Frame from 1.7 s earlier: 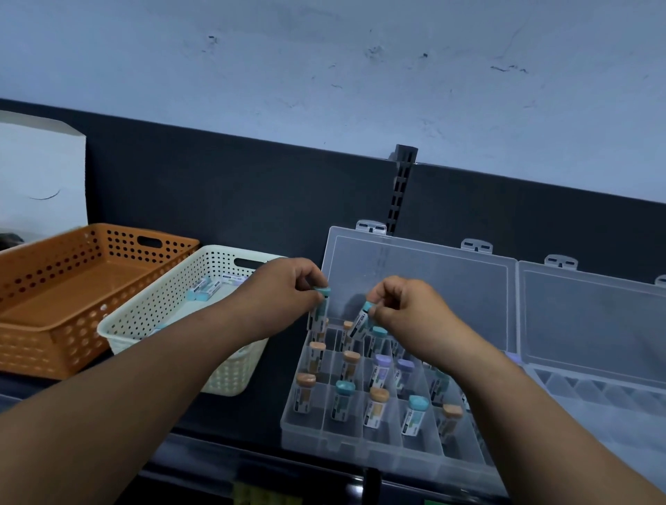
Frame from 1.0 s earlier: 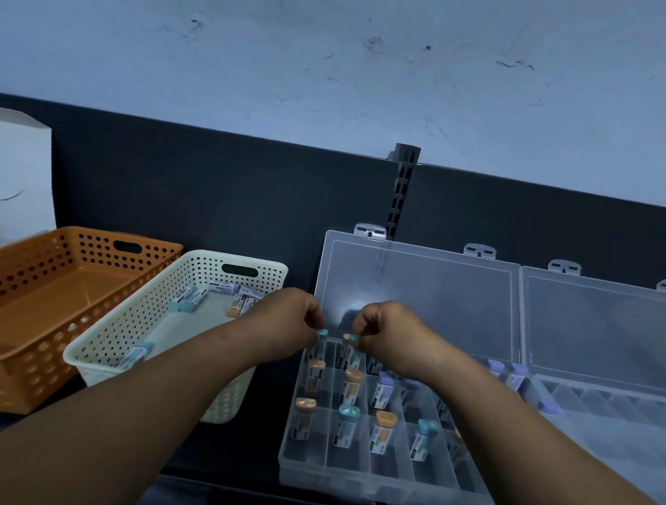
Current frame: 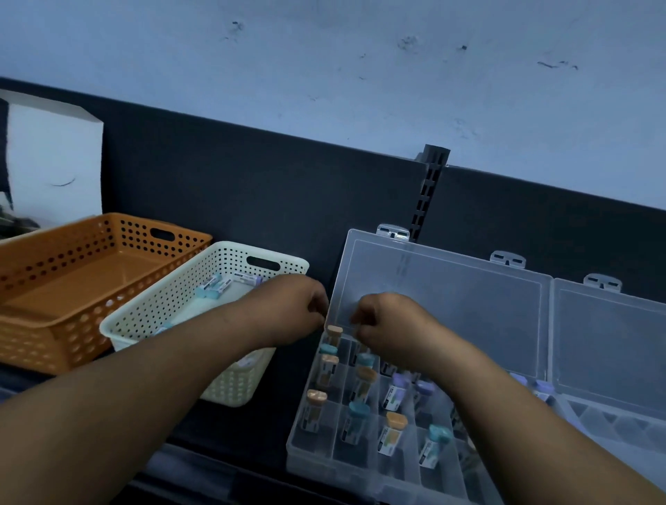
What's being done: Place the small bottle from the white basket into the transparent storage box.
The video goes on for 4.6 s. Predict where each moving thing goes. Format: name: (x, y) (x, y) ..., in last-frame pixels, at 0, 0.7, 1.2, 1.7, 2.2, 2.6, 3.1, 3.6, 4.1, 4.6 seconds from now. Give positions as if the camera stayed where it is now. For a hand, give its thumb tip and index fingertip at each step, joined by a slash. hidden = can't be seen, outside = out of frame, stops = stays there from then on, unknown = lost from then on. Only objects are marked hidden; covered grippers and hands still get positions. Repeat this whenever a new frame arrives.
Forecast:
small purple-capped bottle: hidden hidden hidden hidden (248, 264) (281, 234) (329, 243) (389, 306) (399, 352) (399, 358)
small orange-capped bottle: (256, 298) (256, 298) (256, 301) (247, 302) (258, 246) (315, 231) (354, 259) (415, 319) (438, 367) (427, 374)
small purple-capped bottle: (263, 304) (263, 304) (263, 304) (254, 318) (263, 247) (318, 246) (373, 266) (442, 291) (462, 338) (458, 335)
left hand: (323, 314)/(329, 310) (184, 280)/(193, 256) (185, 279)/(196, 267) (187, 279)/(198, 260) (258, 264)/(247, 258) (270, 232)/(277, 236) (319, 235)/(321, 234) (395, 288)/(399, 291) (404, 339)/(415, 341) (399, 354)/(405, 353)
right hand: (358, 324)/(351, 326) (231, 289)/(235, 264) (243, 322)/(248, 286) (246, 314)/(237, 296) (251, 258)/(255, 235) (321, 218)/(301, 227) (361, 251)/(355, 247) (415, 307)/(416, 304) (436, 350)/(442, 352) (423, 370)/(428, 369)

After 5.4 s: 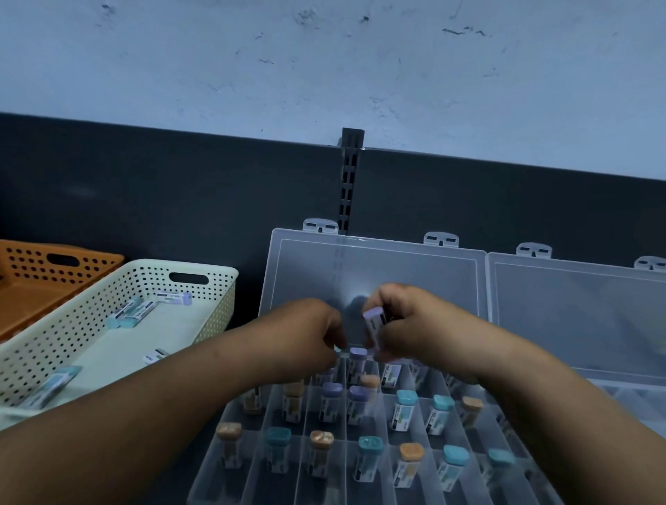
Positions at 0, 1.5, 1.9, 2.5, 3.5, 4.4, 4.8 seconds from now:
small purple-capped bottle: (376, 326) (399, 339) (395, 375) (392, 368) hidden hidden hidden
small purple-capped bottle: (156, 357) (156, 357) (156, 357) (156, 357) (156, 357) (141, 359) (124, 358)
small orange-capped bottle: (170, 391) (170, 391) (170, 391) (170, 391) (170, 391) (170, 391) (157, 378)
left hand: (336, 352)/(350, 342) (400, 334)/(393, 311) (380, 378)/(367, 322) (370, 377)/(359, 320) (161, 307)/(165, 265) (83, 323)/(98, 286) (83, 323)/(96, 291)
right hand: (384, 334)/(367, 328) (395, 325)/(405, 335) (395, 360)/(403, 370) (395, 378)/(390, 379) (188, 315)/(191, 300) (144, 380)/(127, 346) (124, 379)/(135, 354)

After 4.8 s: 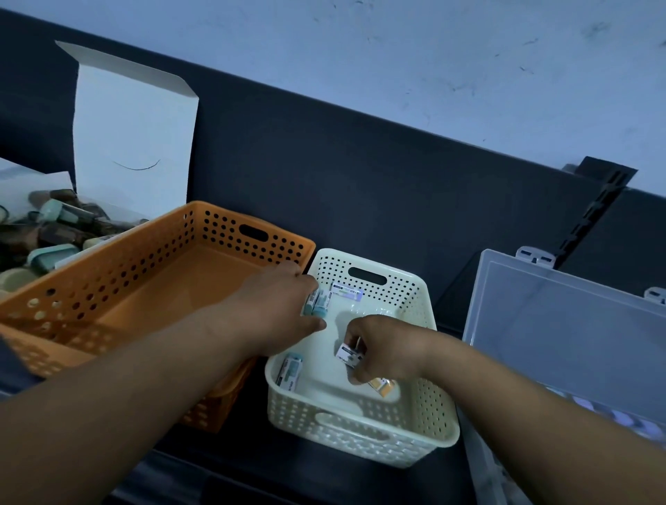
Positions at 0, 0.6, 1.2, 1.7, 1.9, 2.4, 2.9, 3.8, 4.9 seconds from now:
small purple-capped bottle: (350, 356) (387, 302) (542, 320) outside outside outside outside outside outside
small orange-capped bottle: (379, 383) (406, 331) (598, 324) outside outside outside outside outside outside
left hand: (331, 318)/(322, 282) (388, 292)/(393, 292) (533, 334)/(543, 322) outside outside outside outside (644, 388)/(625, 366) (305, 297)/(308, 271)
right hand: (351, 377)/(348, 351) (386, 319)/(404, 295) (596, 319)/(599, 304) outside outside outside outside outside (305, 383)/(286, 361)

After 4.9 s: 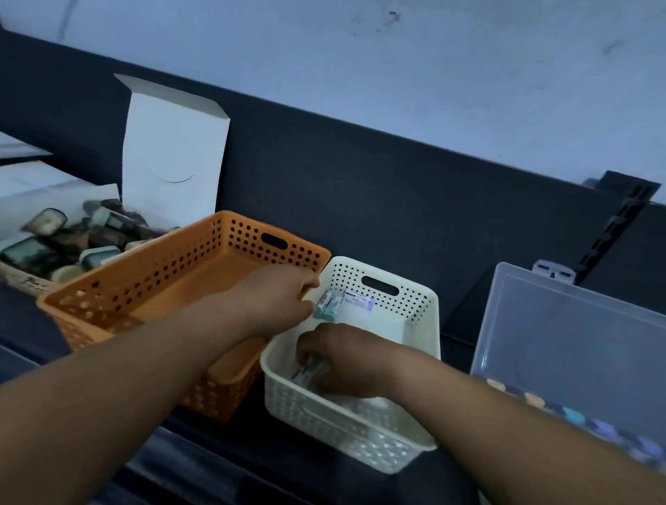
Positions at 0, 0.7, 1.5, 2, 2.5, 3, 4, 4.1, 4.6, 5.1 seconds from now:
small teal-capped bottle: (307, 372) (336, 307) (465, 343) outside outside outside outside stops
small teal-capped bottle: (332, 306) (326, 304) (433, 313) outside outside outside outside outside outside outside
left hand: (317, 301)/(322, 278) (312, 300)/(323, 289) (445, 320)/(446, 317) outside outside outside outside outside outside outside
right hand: (315, 384)/(298, 362) (318, 322)/(326, 308) (440, 330)/(420, 308) outside outside outside outside outside outside outside

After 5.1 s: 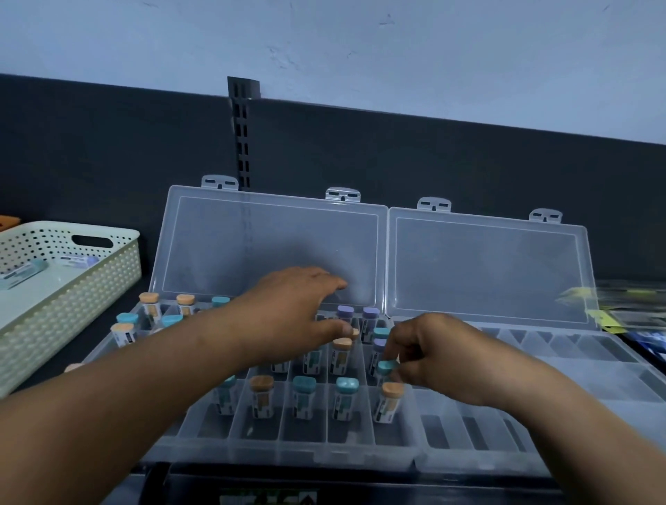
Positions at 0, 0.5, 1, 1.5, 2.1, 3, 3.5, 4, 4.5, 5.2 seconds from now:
small teal-capped bottle: (23, 274) (23, 274) (23, 274) (23, 274) (25, 272) outside outside (111, 240) (261, 308) (302, 349)
small purple-capped bottle: (78, 261) (78, 261) (78, 261) (78, 261) (51, 264) (2, 269) outside (160, 240) (306, 303) (341, 360)
left hand: (357, 323)/(355, 271) (337, 316)/(335, 270) (145, 274)/(147, 225) outside outside outside outside (125, 218)/(125, 227) (267, 290)/(262, 295) (303, 335)/(316, 334)
right hand: (389, 369)/(383, 366) (380, 341)/(371, 328) (165, 291)/(158, 238) outside/(30, 245) outside/(35, 259) outside outside (162, 245)/(149, 232) (313, 291)/(303, 293) (343, 352)/(334, 349)

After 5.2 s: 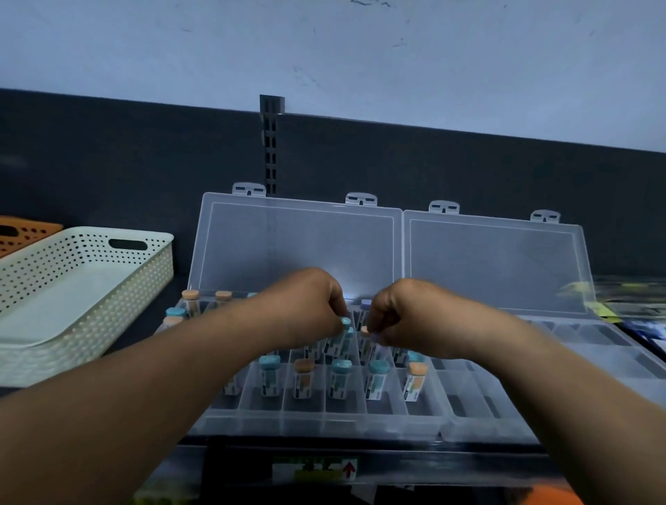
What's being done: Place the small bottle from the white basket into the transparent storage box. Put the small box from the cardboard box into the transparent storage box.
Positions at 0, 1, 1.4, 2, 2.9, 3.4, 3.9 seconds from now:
small teal-capped bottle: (338, 335) (344, 351) (343, 347) hidden hidden hidden hidden
white perforated basket: (71, 300) (71, 300) (71, 300) (71, 300) (22, 305) (51, 300) (51, 300)
left hand: (339, 322)/(350, 321) (345, 346)/(355, 345) (333, 331)/(343, 338) (142, 269)/(152, 244) outside outside outside
right hand: (374, 337)/(366, 335) (381, 353)/(367, 352) (377, 332)/(363, 333) (202, 284)/(187, 257) outside (47, 331)/(52, 313) (17, 335)/(39, 309)

